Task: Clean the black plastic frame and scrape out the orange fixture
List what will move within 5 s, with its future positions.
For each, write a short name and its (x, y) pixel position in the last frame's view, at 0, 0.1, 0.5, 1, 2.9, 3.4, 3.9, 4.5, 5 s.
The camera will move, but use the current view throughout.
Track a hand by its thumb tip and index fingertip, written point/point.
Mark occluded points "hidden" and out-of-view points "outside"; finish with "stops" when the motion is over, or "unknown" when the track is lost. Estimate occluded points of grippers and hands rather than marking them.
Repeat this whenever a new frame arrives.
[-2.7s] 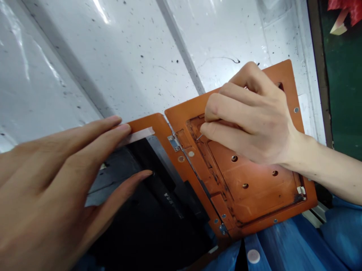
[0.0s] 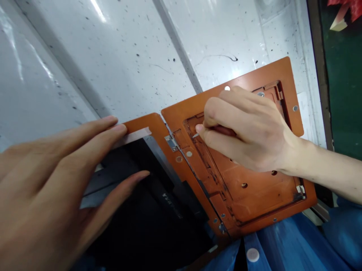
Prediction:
right hand: (204, 116)/(218, 135) (202, 118)/(221, 136) (201, 113)/(222, 135) (203, 112)/(220, 135) (206, 109)/(191, 114) (203, 112)/(200, 124) (204, 114)/(202, 127) (202, 113)/(205, 126) (202, 113)/(209, 130)

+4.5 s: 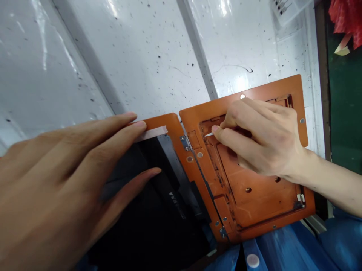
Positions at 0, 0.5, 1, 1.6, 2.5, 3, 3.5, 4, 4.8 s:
small thin white scraping stick: (209, 135) (208, 134) (208, 133) (208, 137) (208, 137) (208, 139) (208, 142) (209, 140) (209, 137)
left hand: (147, 172)/(141, 124) (152, 185)/(142, 145) (155, 182)/(145, 143) (148, 180)/(135, 132) (149, 169)/(142, 121) (147, 172)/(138, 122) (149, 174)/(139, 125) (145, 172)/(139, 123) (161, 179)/(150, 141)
right hand: (222, 119)/(220, 131) (223, 119)/(223, 135) (221, 121)/(219, 129) (225, 126)/(221, 133) (223, 127)/(223, 134) (221, 129)/(227, 140) (223, 131)/(228, 142) (222, 131)/(228, 142) (226, 129)/(222, 136)

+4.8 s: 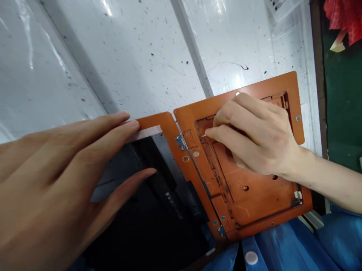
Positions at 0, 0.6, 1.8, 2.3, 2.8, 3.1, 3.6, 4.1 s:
left hand: (158, 179)/(145, 141) (157, 181)/(143, 138) (162, 182)/(147, 134) (161, 185)/(145, 133) (159, 186)/(141, 132) (159, 181)/(143, 135) (143, 168)/(130, 119) unknown
right hand: (220, 126)/(217, 134) (228, 117)/(206, 124) (218, 123)/(209, 131) (204, 164)/(203, 158) (221, 119)/(211, 130) (218, 116)/(205, 122) (220, 122)/(218, 132) (219, 118)/(218, 131)

